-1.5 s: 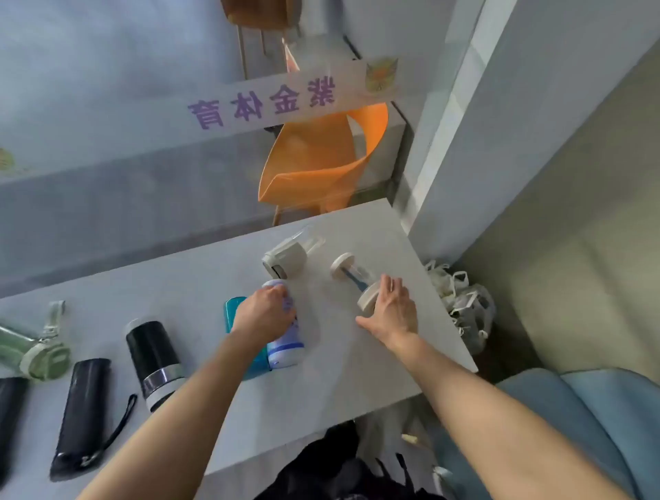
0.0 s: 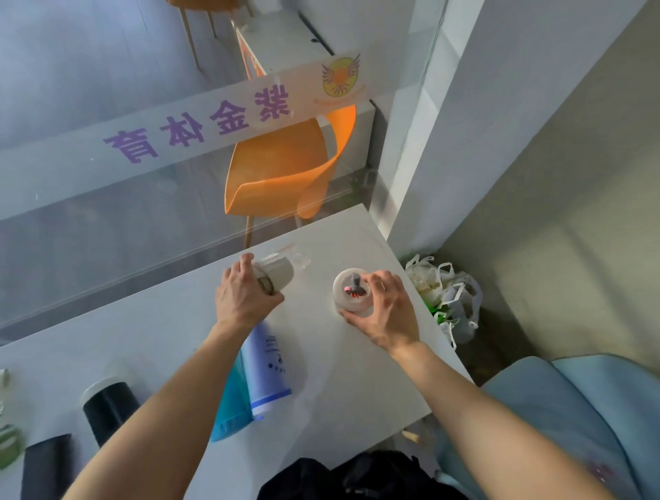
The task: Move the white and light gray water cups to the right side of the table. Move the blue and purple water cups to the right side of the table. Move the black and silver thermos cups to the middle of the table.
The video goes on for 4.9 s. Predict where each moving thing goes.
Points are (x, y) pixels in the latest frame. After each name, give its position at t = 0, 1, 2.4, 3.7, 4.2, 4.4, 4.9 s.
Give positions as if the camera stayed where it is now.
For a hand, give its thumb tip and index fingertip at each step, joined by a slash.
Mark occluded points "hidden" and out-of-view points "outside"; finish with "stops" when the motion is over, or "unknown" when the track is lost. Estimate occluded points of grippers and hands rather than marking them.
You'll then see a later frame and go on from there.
white straw cup with loop lid: (353, 291) (373, 298) stops
clear cup with gray lid: (278, 268) (316, 300) stops
lavender bottle with blue ring: (265, 366) (265, 366) (312, 358) (308, 371) stops
teal blue bottle: (231, 400) (231, 400) (248, 381) (234, 394) stops
black thermos with silver band: (109, 408) (109, 408) (109, 408) (125, 419) (126, 432) (116, 426) (118, 411)
dark thermos with wrist strap: (45, 469) (45, 469) (45, 469) (55, 490) outside (31, 485) (16, 459)
left hand: (282, 297)/(254, 262) (270, 356)/(249, 326) (251, 389)/(233, 343) outside outside outside (42, 468)/(27, 422)
right hand: (342, 313)/(365, 283) (361, 357)/(372, 347) (291, 377)/(323, 330) (110, 483)/(151, 432) (103, 496)/(150, 439) (69, 474)/(108, 417) (77, 458)/(106, 406)

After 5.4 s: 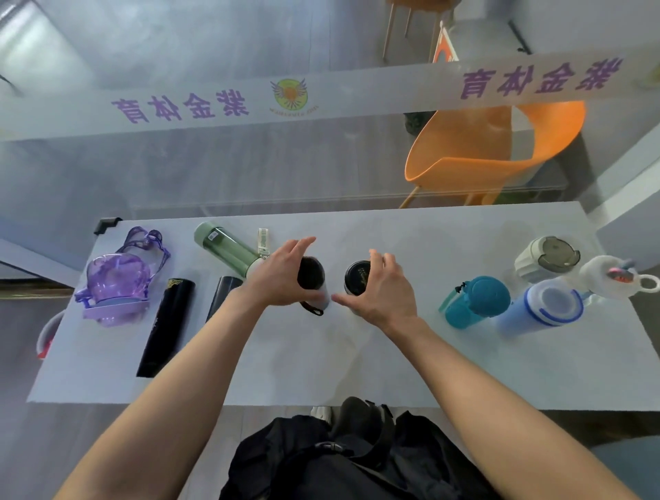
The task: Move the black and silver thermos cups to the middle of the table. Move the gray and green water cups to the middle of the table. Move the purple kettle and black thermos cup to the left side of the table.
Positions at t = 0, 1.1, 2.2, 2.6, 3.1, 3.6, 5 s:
gray bottle with black lid: (223, 295) (221, 316) (193, 298) (198, 302) (194, 305) stops
green translucent bottle: (229, 250) (236, 253) (233, 239) (236, 243) (257, 248) stops
tall black thermos with gold pattern: (166, 327) (166, 327) (166, 327) (166, 327) (166, 327) (168, 325) (140, 262)
purple kettle bottle with strap: (117, 287) (117, 287) (117, 287) (117, 287) (117, 287) (115, 276) (127, 301)
left hand: (325, 295)/(312, 236) (218, 348)/(199, 339) (201, 311)/(201, 268) (210, 327)/(188, 270) (138, 326)/(131, 303) (117, 322)/(115, 315) (78, 268)/(93, 271)
right hand: (334, 290)/(374, 256) (246, 291)/(265, 258) (209, 234)/(211, 201) (217, 245)/(221, 209) (115, 206)/(131, 185) (134, 338)/(164, 309) (115, 256)/(133, 231)

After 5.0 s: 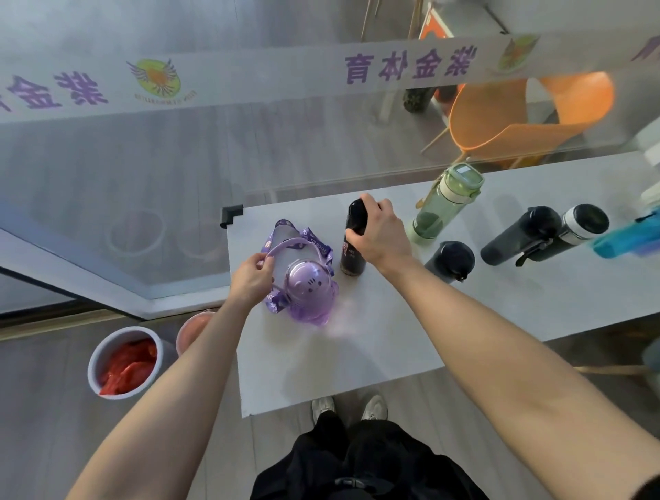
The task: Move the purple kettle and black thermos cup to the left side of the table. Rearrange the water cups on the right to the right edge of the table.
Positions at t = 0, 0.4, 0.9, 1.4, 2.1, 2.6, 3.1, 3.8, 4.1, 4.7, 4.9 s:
clear cup with gray lid: hidden hidden outside outside outside outside (656, 195) (651, 189) (649, 172) (639, 156) (640, 145)
tall black thermos with gold pattern: (356, 237) (355, 242) (355, 254) stops
purple kettle bottle with strap: (307, 288) (307, 287) (323, 297) (323, 297) hidden hidden hidden hidden hidden hidden hidden
left hand: (270, 256)/(272, 260) (275, 255)/(267, 246) (359, 250)/(352, 233) (606, 308)/(587, 283) outside outside outside outside/(657, 171) outside/(651, 152) (655, 169)/(642, 141) (651, 157)/(642, 128)
right hand: (348, 231)/(361, 202) (347, 244)/(366, 216) (436, 246)/(439, 219) outside/(657, 295) outside outside outside outside (655, 157)/outside (653, 210)/(645, 197) (642, 234)/(628, 206)

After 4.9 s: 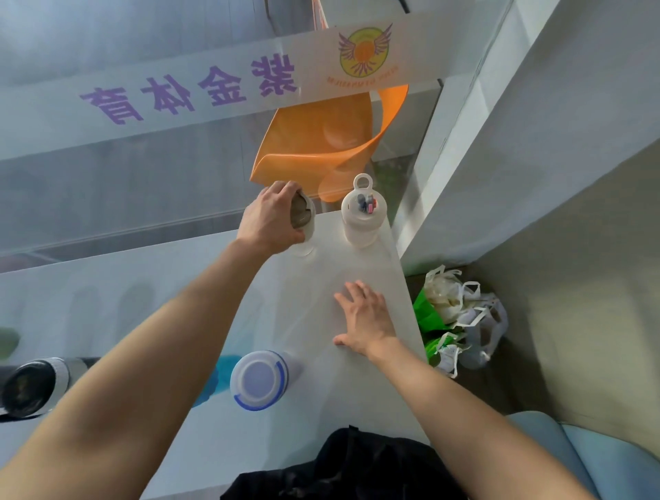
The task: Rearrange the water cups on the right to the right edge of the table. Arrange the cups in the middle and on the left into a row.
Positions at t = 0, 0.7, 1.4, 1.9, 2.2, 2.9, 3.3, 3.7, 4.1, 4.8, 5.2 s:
lavender bottle with blue ring: (260, 379) (260, 379) (260, 379) (266, 365) (246, 303) (234, 234) (242, 240) stops
teal blue bottle: (218, 377) (218, 377) (218, 377) (210, 369) (186, 347) (163, 305) (160, 276) (171, 255) (178, 255) (173, 259) (173, 259)
black thermos with silver band: (43, 386) (43, 386) (43, 386) (43, 386) (43, 386) (43, 386) (43, 386) (43, 386) (43, 386) (52, 383) (77, 328)
dark thermos with wrist strap: outside outside outside outside outside outside outside outside outside (9, 382) (25, 358)
left hand: (305, 239)/(298, 193) (310, 243)/(307, 198) (201, 296)/(209, 290) (213, 403)/(202, 343) (190, 375)/(173, 322) (169, 327)/(146, 279) (164, 297)/(145, 254) (172, 271)/(157, 230) (182, 278)/(169, 220) outside (14, 372)/(7, 337)
right hand: (330, 337)/(337, 290) (334, 335)/(338, 289) (262, 342)/(274, 314) (253, 393)/(274, 329) (230, 330)/(258, 273) (211, 262)/(249, 196) (245, 318)/(268, 294) (232, 374)/(249, 325) (232, 364)/(250, 331) (49, 420)/(47, 349) (65, 355)/(81, 300)

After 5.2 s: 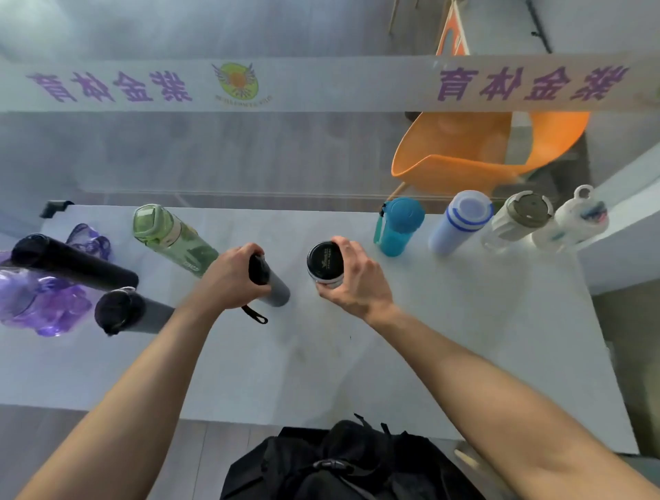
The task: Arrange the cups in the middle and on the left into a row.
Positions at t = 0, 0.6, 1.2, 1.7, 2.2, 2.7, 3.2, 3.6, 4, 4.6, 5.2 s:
black thermos with silver band: (327, 264) (341, 223) stops
dark thermos with wrist strap: (267, 280) (273, 259) (286, 228) (282, 224) stops
gray bottle with black lid: (131, 312) (131, 312) (131, 312) (131, 312) (131, 312) (131, 312) (119, 315) (153, 320) (206, 268) (189, 236) (216, 241)
green translucent bottle: (175, 240) (175, 240) (175, 240) (175, 240) (191, 245) (167, 240) (141, 236) (134, 235) (132, 232) (110, 230) (110, 230)
left hand: (269, 288)/(261, 259) (272, 267)/(266, 227) (291, 233)/(277, 205) (283, 227)/(274, 179) (176, 248)/(169, 205) (150, 243)/(150, 202) (134, 237)/(134, 200) (132, 235)/(134, 198) (135, 232)/(136, 192) (156, 242)/(171, 196) (198, 236)/(224, 216)
right hand: (317, 284)/(335, 241) (329, 236)/(360, 199) (339, 299)/(353, 285) (323, 302)/(335, 287) (248, 311)/(258, 297) (138, 319)/(172, 287) (116, 332)/(120, 296) (165, 345)/(171, 311) (203, 301)/(220, 275) (185, 273)/(214, 246) (243, 281)/(265, 261)

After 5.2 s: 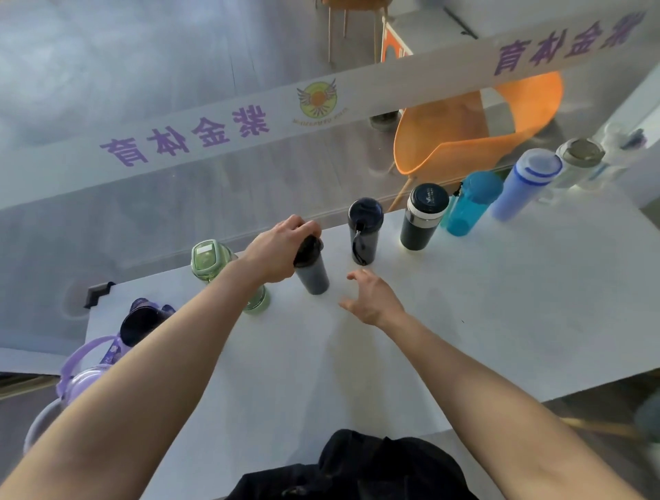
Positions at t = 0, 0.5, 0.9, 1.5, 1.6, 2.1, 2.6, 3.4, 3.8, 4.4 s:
gray bottle with black lid: (310, 265) (312, 245) (312, 245) (306, 242) stops
green translucent bottle: (225, 271) (225, 271) (225, 271) (225, 271) (220, 280) (126, 278) (165, 270) (180, 272) (181, 274) (165, 274)
tall black thermos with gold pattern: (143, 327) (143, 327) (143, 327) (143, 327) (143, 327) (136, 329) (228, 263) (237, 261) (239, 261) (222, 248)
left hand: (294, 264)/(317, 236) (317, 247)/(305, 218) (322, 250)/(306, 207) (237, 282)/(224, 229) (229, 277)/(224, 239) (142, 281)/(139, 247) (180, 268)/(180, 235) (178, 282)/(200, 243) (173, 287)/(198, 246) (126, 319)/(119, 286)
right hand: (341, 300)/(350, 276) (361, 327)/(365, 316) (364, 331)/(365, 314) (253, 319)/(261, 313) (244, 327)/(254, 318) (139, 359)/(163, 308) (224, 267)/(243, 232) (230, 268)/(249, 229) (231, 269)/(249, 228) (187, 289)/(195, 280)

